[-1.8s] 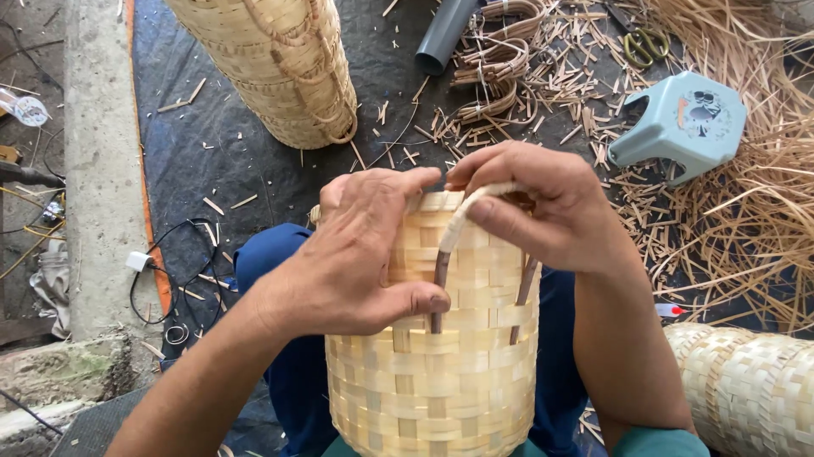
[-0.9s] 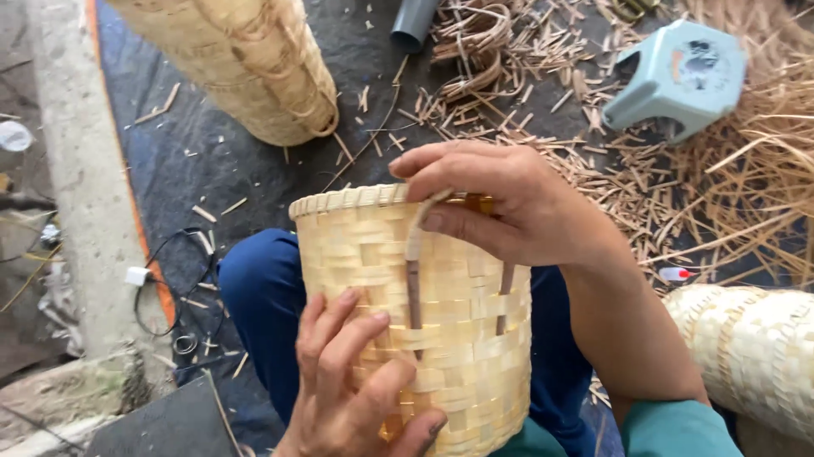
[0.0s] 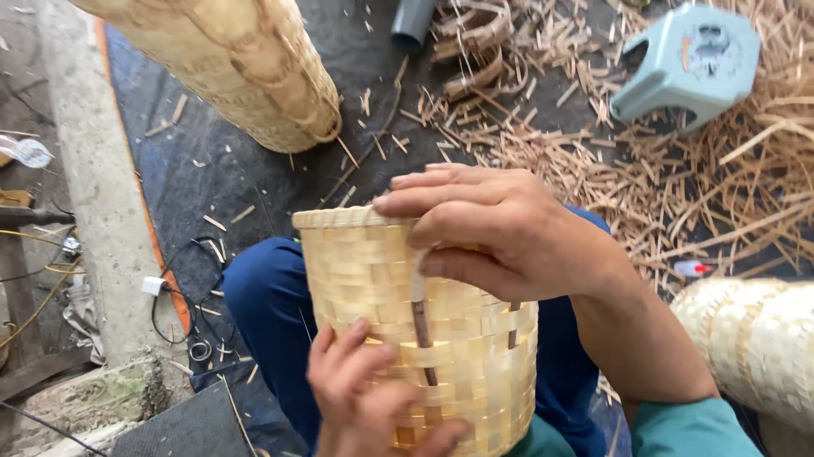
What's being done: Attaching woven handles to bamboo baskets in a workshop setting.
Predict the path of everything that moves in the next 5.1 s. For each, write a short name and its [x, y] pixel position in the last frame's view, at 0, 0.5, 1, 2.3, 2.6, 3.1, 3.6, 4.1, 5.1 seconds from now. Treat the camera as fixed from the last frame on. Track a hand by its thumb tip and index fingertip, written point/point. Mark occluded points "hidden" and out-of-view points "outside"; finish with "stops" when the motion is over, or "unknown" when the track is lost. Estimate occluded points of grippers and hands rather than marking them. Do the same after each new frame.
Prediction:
woven bamboo basket: [422, 328] [407, 334] [463, 267] [473, 274] [467, 274] stops
U-shaped wrapped handle: [458, 254] [409, 270] [394, 250] [401, 260] [395, 265] [392, 270] [390, 270] [389, 274] [387, 295]
left hand: [458, 419]/[402, 378] [340, 313]/[337, 216] [360, 296]/[316, 238] [409, 318]/[397, 296] [403, 326]/[399, 287] [409, 332]/[391, 285] [409, 334]/[390, 287] [418, 328]/[388, 290] [407, 352]/[392, 320]
right hand: [424, 276]/[426, 248] [519, 206]/[494, 172] [495, 174]/[465, 129] [499, 206]/[463, 159] [492, 206]/[458, 160] [493, 210]/[459, 162] [490, 211]/[458, 163] [495, 216]/[459, 165] [503, 231]/[467, 170]

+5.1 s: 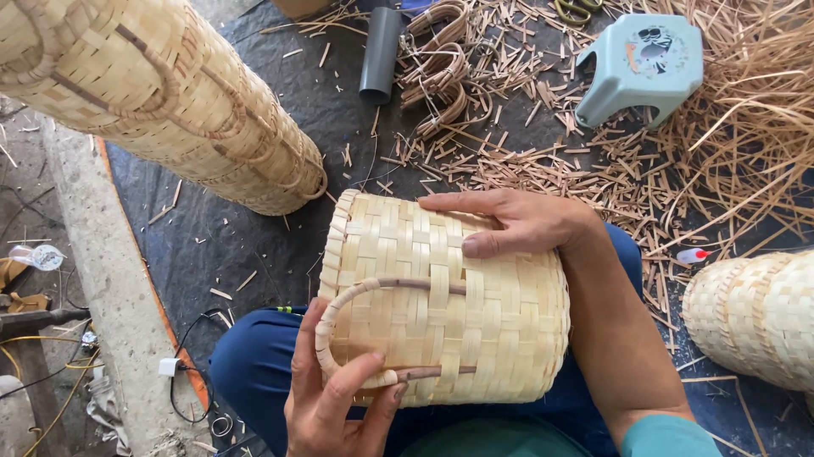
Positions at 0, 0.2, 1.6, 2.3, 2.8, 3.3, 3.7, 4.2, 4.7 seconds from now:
woven bamboo basket: [443, 302] [443, 304] [442, 321] [440, 314] [444, 305] [444, 306] [440, 305] [434, 318] [427, 314]
U-shaped wrapped handle: [369, 330] [366, 341] [368, 374] [371, 367] [370, 349] [368, 348] [368, 353] [387, 358] [358, 362]
left hand: [399, 381]/[375, 352] [396, 397]/[367, 362] [367, 332]/[362, 314] [387, 422]/[363, 349] [392, 407]/[352, 372] [383, 410]/[344, 371] [386, 418]/[329, 339] [365, 409]/[338, 335] [349, 413]/[303, 357]
right hand: [463, 252]/[429, 206] [466, 260]/[428, 213] [450, 235]/[423, 210] [450, 237]/[423, 214] [456, 224]/[431, 209] [457, 224]/[430, 208] [453, 224]/[428, 206] [459, 231]/[426, 220] [451, 231]/[426, 217]

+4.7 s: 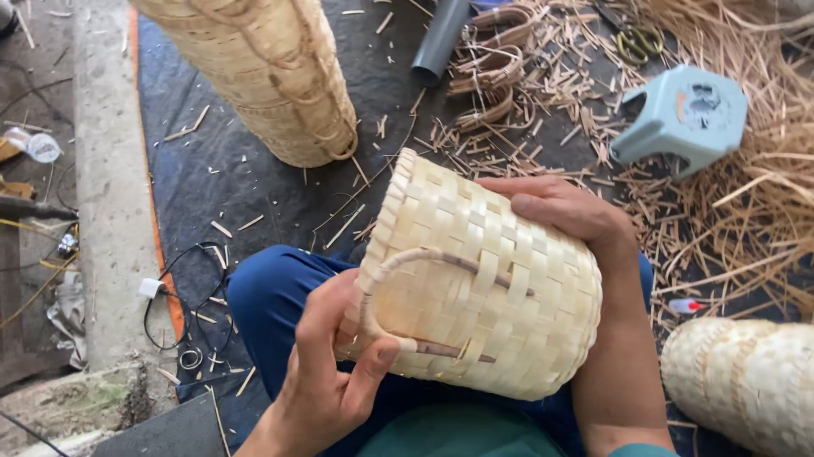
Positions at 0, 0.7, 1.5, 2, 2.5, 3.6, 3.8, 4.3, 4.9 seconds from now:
woven bamboo basket: [477, 277] [476, 281] [474, 276] [437, 256] [444, 265] stops
U-shaped wrapped handle: [413, 302] [403, 296] [405, 292] [370, 248] [384, 261] [375, 278] [375, 278] [372, 286] [379, 282]
left hand: [393, 349]/[361, 284] [398, 348]/[387, 317] [394, 349]/[371, 240] [381, 308]/[336, 204] [398, 315]/[335, 231] [406, 320]/[376, 286] [402, 324]/[375, 285] [399, 332]/[378, 306] [410, 334]/[390, 319]
right hand: [511, 206]/[479, 190] [510, 202]/[481, 187] [503, 204]/[477, 190] [540, 159]/[501, 171] [536, 154]/[493, 163] [514, 175]/[487, 166] [514, 174]/[488, 166] [515, 183]/[489, 170] [509, 181]/[483, 173]

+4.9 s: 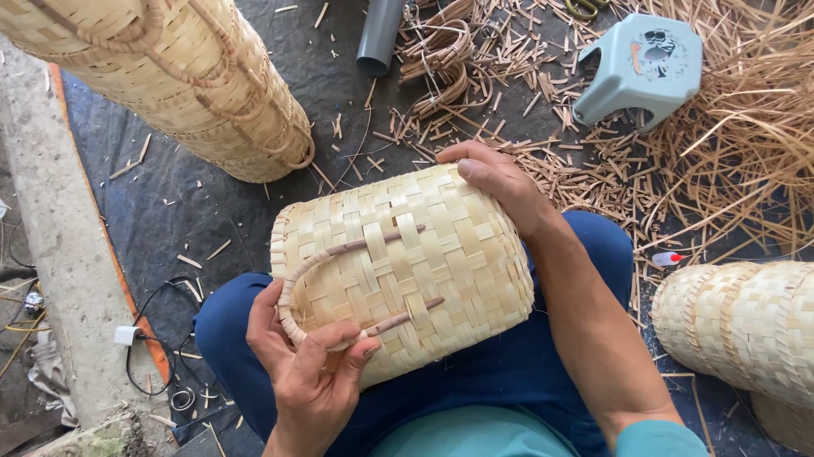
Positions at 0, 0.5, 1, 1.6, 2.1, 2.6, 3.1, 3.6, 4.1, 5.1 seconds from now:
woven bamboo basket: [402, 270] [396, 287] [460, 334] [442, 326] [439, 330] [439, 343] [438, 244] [414, 274] [413, 273] [426, 301]
U-shaped wrapped handle: [338, 292] [324, 243] [464, 237] [460, 234] [463, 268] [450, 263] [351, 265] [342, 279] [341, 275] [361, 343]
left hand: [377, 342]/[354, 329] [325, 286]/[254, 174] [421, 236]/[373, 176] [474, 408]/[426, 365] [484, 404]/[427, 376] [391, 298]/[363, 200] [339, 332]/[314, 291] [365, 344]/[292, 286] [365, 330]/[306, 285] [369, 402]/[279, 332]
right hand: [464, 170]/[439, 163] [519, 230]/[499, 224] [422, 237]/[401, 181] [422, 226]/[413, 193] [429, 272]/[417, 239] [455, 251]/[417, 184] [558, 183]/[527, 148] [538, 172]/[478, 155] [533, 170]/[477, 155] [572, 228]/[494, 167]

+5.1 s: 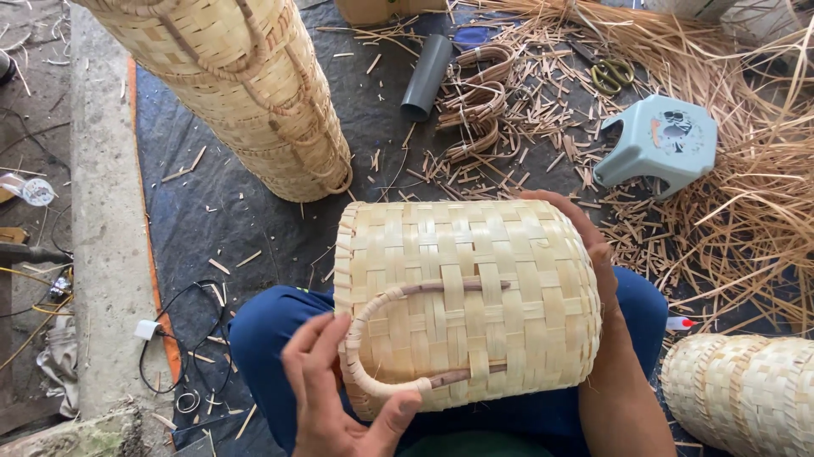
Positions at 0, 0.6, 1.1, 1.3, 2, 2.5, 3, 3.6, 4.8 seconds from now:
U-shaped wrapped handle: [404, 336] [399, 344] [399, 318] [421, 339] [400, 343] [393, 331] [394, 334] [391, 333] [396, 360]
left hand: [408, 393]/[331, 317] [394, 359]/[418, 297] [418, 395]/[332, 306] [406, 397]/[344, 315] [432, 416]/[384, 359] [425, 391]/[389, 377] [421, 388]/[385, 381] [423, 395]/[382, 376] [382, 342]/[363, 305]
right hand: [609, 250]/[531, 196] [607, 259]/[534, 198] [608, 237]/[531, 191] [618, 245]/[541, 199] [598, 240]/[530, 204] [588, 226]/[532, 200] [596, 235]/[531, 201] [596, 236]/[533, 201] [599, 251]/[538, 206]

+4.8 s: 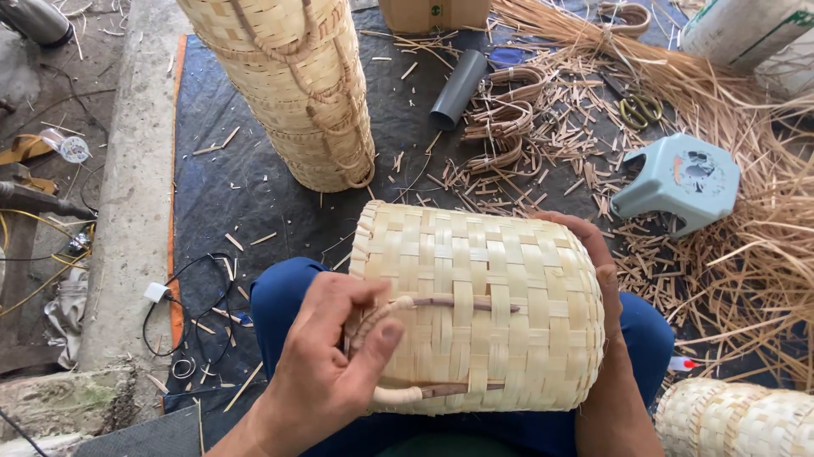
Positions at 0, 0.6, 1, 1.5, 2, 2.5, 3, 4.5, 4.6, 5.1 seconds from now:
U-shaped wrapped handle: [404, 348] [397, 323] [411, 347] [411, 359] [415, 355] [399, 370] [402, 361] [403, 345] [404, 347] [415, 350]
left hand: [392, 329]/[378, 292] [379, 382]/[324, 279] [423, 420]/[392, 302] [434, 424]/[372, 394] [438, 426]/[383, 376] [394, 341]/[384, 328] [401, 322]/[394, 320] [428, 430]/[393, 371] [426, 424]/[383, 380] [431, 420]/[377, 386]
right hand: [610, 267]/[552, 222] [605, 248]/[547, 219] [611, 274]/[548, 231] [611, 274]/[554, 232] [599, 260]/[551, 232] [592, 276]/[529, 231] [570, 272]/[518, 239] [578, 260]/[524, 236] [579, 261]/[526, 236] [584, 268]/[531, 240]

